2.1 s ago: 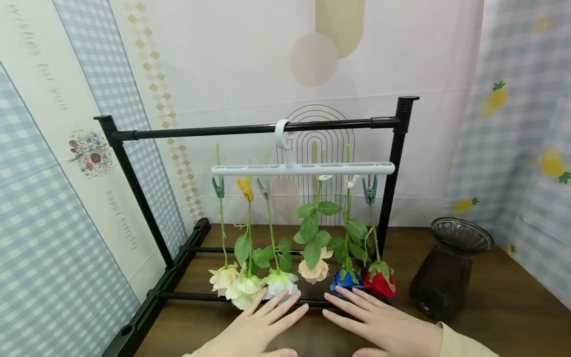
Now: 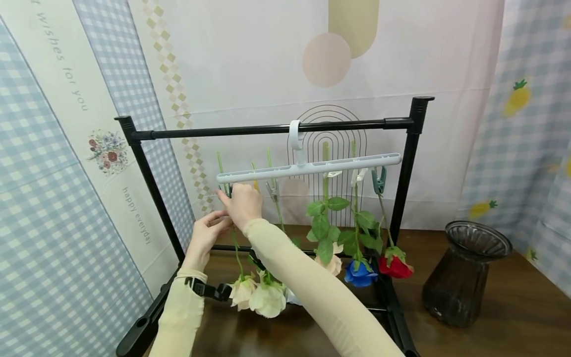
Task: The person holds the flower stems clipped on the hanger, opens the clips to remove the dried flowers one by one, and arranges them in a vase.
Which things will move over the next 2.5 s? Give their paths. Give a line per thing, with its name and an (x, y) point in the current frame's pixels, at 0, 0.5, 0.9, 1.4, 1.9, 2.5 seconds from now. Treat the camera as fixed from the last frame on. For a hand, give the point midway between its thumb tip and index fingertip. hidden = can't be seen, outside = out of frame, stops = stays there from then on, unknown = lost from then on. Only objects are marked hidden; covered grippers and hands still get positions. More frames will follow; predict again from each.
peach rose with bare stem: (241, 277) (229, 275) (218, 266) (194, 268) (198, 297) (231, 327)
light blue clip hanger: (308, 168) (307, 168) (305, 167) (294, 170) stops
teal clothes clip: (227, 189) (224, 192) (223, 191) (208, 194) stops
left hand: (235, 214) (226, 213) (209, 210) (199, 214) (216, 236) (279, 262)
right hand: (227, 198) (225, 198) (223, 194) (222, 202) (244, 227) (281, 262)

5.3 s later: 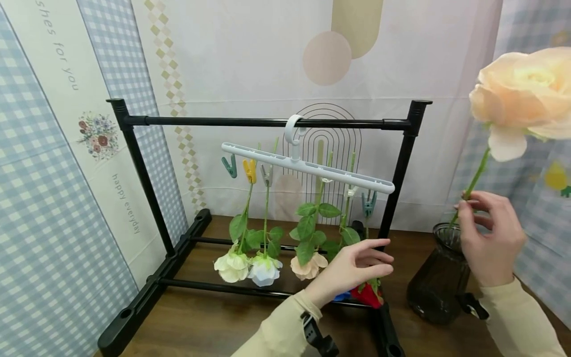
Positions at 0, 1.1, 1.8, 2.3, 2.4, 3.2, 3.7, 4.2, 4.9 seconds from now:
peach rose with bare stem: (504, 129) (455, 164) (439, 195) (442, 207) (453, 213) (441, 210) stops
left hand: (389, 252) (432, 253) (446, 263) (446, 263) unknown
right hand: (470, 198) (451, 222) (447, 241) (445, 244) (447, 243) (449, 249) (374, 247) (294, 218) (258, 182)

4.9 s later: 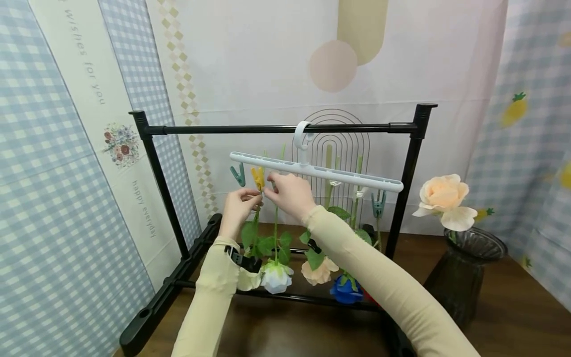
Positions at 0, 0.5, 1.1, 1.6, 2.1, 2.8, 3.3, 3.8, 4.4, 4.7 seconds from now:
cream rose with leaves: (251, 248) (266, 262) (264, 265) (253, 270) (244, 269) (208, 251) (195, 252) (221, 246) (238, 240) (254, 234)
left hand: (264, 194) (268, 204) (265, 207) (256, 212) (239, 213) (213, 211) (243, 232) (279, 250) (298, 260) (318, 267)
right hand: (268, 185) (262, 187) (260, 189) (256, 186) (257, 176) (253, 206) (260, 230) (294, 250) (315, 259) (332, 257)

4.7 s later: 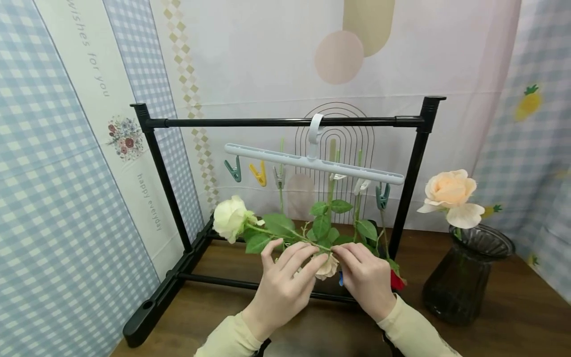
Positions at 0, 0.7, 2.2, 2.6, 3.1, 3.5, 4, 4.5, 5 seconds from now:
cream rose with leaves: (259, 228) (339, 162) (508, 135) (529, 147) (490, 164) (479, 163) (472, 204) (475, 192) (475, 192)
left hand: (323, 261) (354, 285) (444, 277) (446, 260) (457, 265) (459, 266) (457, 264) (454, 264) (458, 295)
right hand: (336, 251) (372, 231) (491, 214) (489, 221) (478, 231) (474, 239) (479, 236) (485, 233) (453, 244)

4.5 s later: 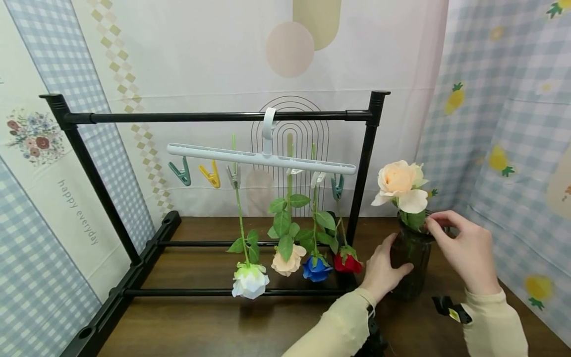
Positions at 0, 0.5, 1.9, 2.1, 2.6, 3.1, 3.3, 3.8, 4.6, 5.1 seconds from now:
pale blue-white rose: (246, 257) (246, 257) (246, 257) (246, 257) (246, 256) (242, 259) (244, 260) (246, 263) (240, 270) (236, 279)
left hand: (405, 247) (408, 276) (230, 191) (225, 191) (237, 194) (243, 205) (243, 208) (245, 214) (239, 218) (240, 227)
right hand: (429, 218) (401, 231) (275, 199) (262, 190) (239, 178) (233, 178) (236, 180) (239, 182) (241, 185) (241, 221)

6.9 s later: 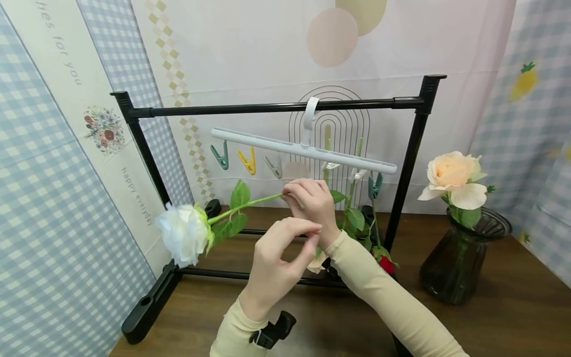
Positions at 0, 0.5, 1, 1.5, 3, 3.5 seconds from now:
pale blue-white rose: (225, 215) (263, 175) (355, 106) (405, 69) (569, 83) (545, 118)
left hand: (319, 233) (323, 233) (333, 229) (364, 240) (454, 246) (465, 249)
right hand: (285, 193) (305, 181) (341, 152) (386, 143) (528, 162) (505, 190)

